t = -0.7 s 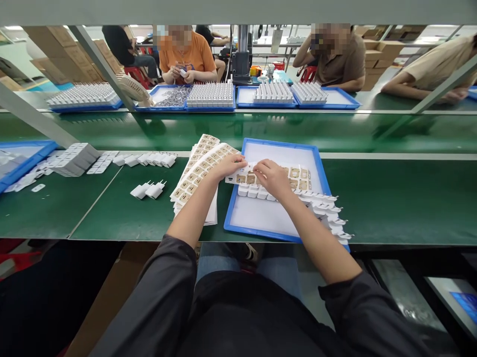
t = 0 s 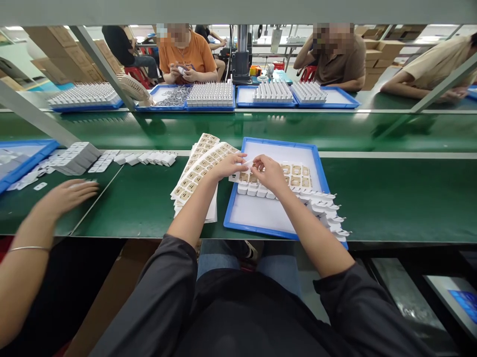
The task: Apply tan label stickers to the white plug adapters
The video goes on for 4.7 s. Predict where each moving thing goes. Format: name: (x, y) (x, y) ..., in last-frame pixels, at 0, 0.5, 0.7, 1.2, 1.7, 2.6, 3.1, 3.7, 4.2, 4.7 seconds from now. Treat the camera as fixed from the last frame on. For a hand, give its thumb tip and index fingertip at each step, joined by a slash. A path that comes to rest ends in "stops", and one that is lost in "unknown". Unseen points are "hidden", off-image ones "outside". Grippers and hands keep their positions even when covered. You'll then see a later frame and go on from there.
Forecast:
tan label sticker: hidden hidden hidden hidden (253, 164) (265, 166) (272, 202) (274, 223) hidden hidden
left hand: (252, 166)/(249, 167) (246, 167)/(246, 169) (246, 168)/(247, 165) (253, 163)/(251, 164) (247, 165)/(250, 164) (256, 163)/(257, 161) (269, 206)/(265, 207) (273, 226)/(272, 227) (309, 218)/(313, 202) (314, 208)/(323, 204)
right hand: (252, 169)/(252, 164) (261, 168)/(259, 160) (261, 168)/(259, 160) (253, 169)/(254, 160) (257, 166)/(254, 164) (271, 170)/(274, 171) (276, 207)/(274, 206) (283, 226)/(280, 225) unknown

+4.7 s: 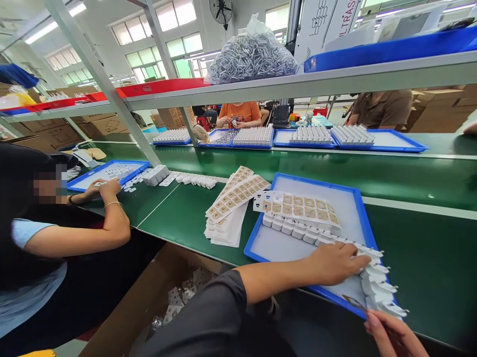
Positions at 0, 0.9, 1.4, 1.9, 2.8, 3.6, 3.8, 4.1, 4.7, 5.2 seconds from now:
tan label sticker: hidden (271, 270) (264, 268) (264, 266) (260, 278) (267, 267) (266, 267) (265, 267) stops
white plug adapter: hidden (262, 256) (258, 261) stops
left hand: (350, 263)/(364, 261) (260, 264)/(252, 247) (258, 272)/(258, 254) (262, 277)/(258, 253) (266, 279)/(254, 258) (267, 277)/(264, 257) (266, 277)/(265, 256) stops

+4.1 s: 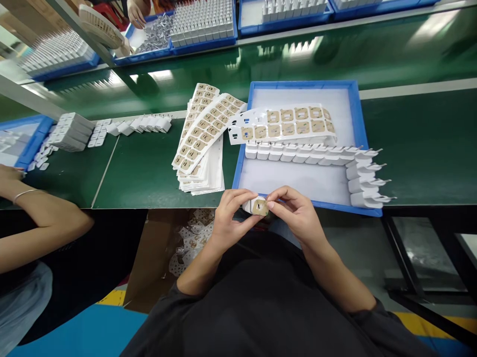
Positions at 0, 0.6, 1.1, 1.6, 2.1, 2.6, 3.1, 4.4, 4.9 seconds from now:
tan label sticker: (260, 206) (258, 207) (256, 206) (256, 208) (259, 204) (262, 203) (261, 205) (258, 210) (241, 238)
white plug adapter: (252, 205) (252, 205) (250, 205) (252, 206) (256, 201) (256, 201) (257, 203) (258, 204) (231, 194)
left hand: (262, 213)/(257, 196) (261, 211)/(258, 196) (260, 211)/(257, 196) (260, 212)/(252, 196) (258, 206)/(256, 198) (260, 207)/(261, 201) (259, 207)/(260, 202) (265, 212)/(255, 202) (240, 199)/(227, 187)
right hand: (267, 201)/(269, 203) (262, 201)/(267, 203) (260, 201)/(264, 202) (258, 202)/(259, 197) (252, 209)/(259, 198) (255, 205)/(263, 200) (253, 208)/(263, 201) (265, 202)/(262, 199) (242, 228)/(241, 230)

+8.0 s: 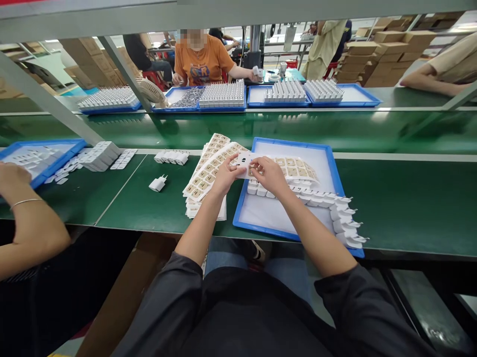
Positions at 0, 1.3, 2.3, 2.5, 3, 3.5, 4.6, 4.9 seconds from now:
tan label sticker: hidden hidden (271, 206) (282, 215) (386, 272) (339, 251) (284, 231) (284, 231)
white plug adapter: (353, 241) (353, 241) (353, 241) (353, 241) (328, 232) (302, 222) (272, 229) (272, 229)
left hand: (247, 169)/(239, 154) (247, 170)/(238, 156) (269, 209)/(265, 209) (281, 217)/(276, 216) (343, 243)/(373, 246) (309, 232)/(302, 217) (274, 241)/(266, 221) (274, 242)/(268, 221)
right hand: (253, 170)/(250, 168) (258, 169)/(255, 163) (275, 205)/(275, 205) (287, 213)/(287, 215) (404, 277)/(406, 281) (355, 252)/(353, 252) (291, 226)/(290, 227) (290, 227)/(291, 226)

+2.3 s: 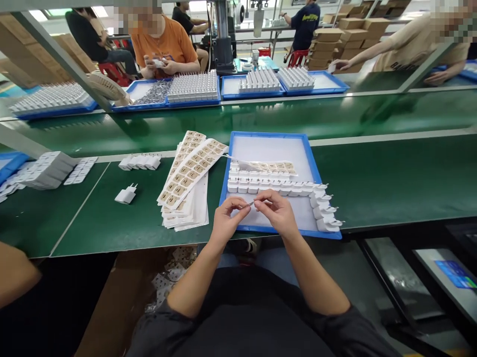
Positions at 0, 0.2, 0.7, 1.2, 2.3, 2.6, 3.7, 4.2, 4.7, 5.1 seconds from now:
tan label sticker: (251, 203) (263, 211) (361, 253) (319, 239) (265, 229) (264, 230) (259, 228) (255, 232) (257, 235) (259, 239)
white plug adapter: (329, 226) (329, 226) (308, 221) (287, 215) (254, 227) (255, 227) (252, 227) (250, 229) (252, 229) (254, 232)
left hand: (250, 207)/(246, 207) (262, 214)/(258, 213) (323, 229)/(349, 228) (290, 225)/(283, 210) (257, 240)/(247, 221) (257, 241)/(249, 221) (255, 240)/(247, 221) (255, 241)/(241, 225) (255, 238)/(242, 229) (255, 239)/(245, 235)
right hand: (255, 203)/(255, 202) (268, 209)/(268, 211) (376, 255)/(377, 258) (333, 238)/(331, 238) (271, 224)/(271, 224) (270, 224)/(272, 223) (264, 223)/(266, 223) (257, 229)/(254, 218) (259, 225)/(255, 223) (263, 227)/(258, 226)

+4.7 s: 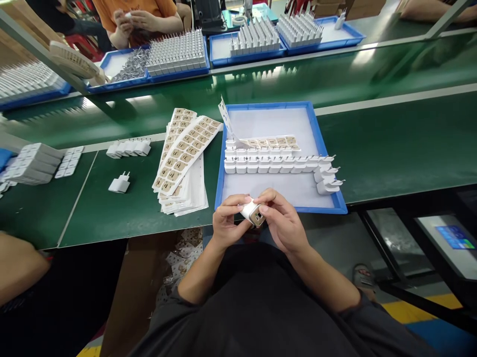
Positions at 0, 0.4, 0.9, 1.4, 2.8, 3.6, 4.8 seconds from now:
sheet of tan label stickers: (257, 143) (257, 143) (257, 143) (257, 143) (249, 110) (254, 168) (253, 168)
white plug adapter: (251, 211) (254, 214) (249, 212) (148, 207) (128, 184) stops
left hand: (256, 219)/(241, 212) (256, 220)/(244, 217) (256, 223)/(241, 210) (162, 210)/(142, 199) (188, 184)/(190, 180) (226, 197)/(227, 193) (221, 179)/(223, 180)
right hand: (259, 206)/(255, 205) (263, 208)/(258, 207) (260, 205)/(257, 205) (194, 247)/(191, 248) (234, 110)/(226, 107) (230, 190)/(221, 185) (257, 191)/(255, 192)

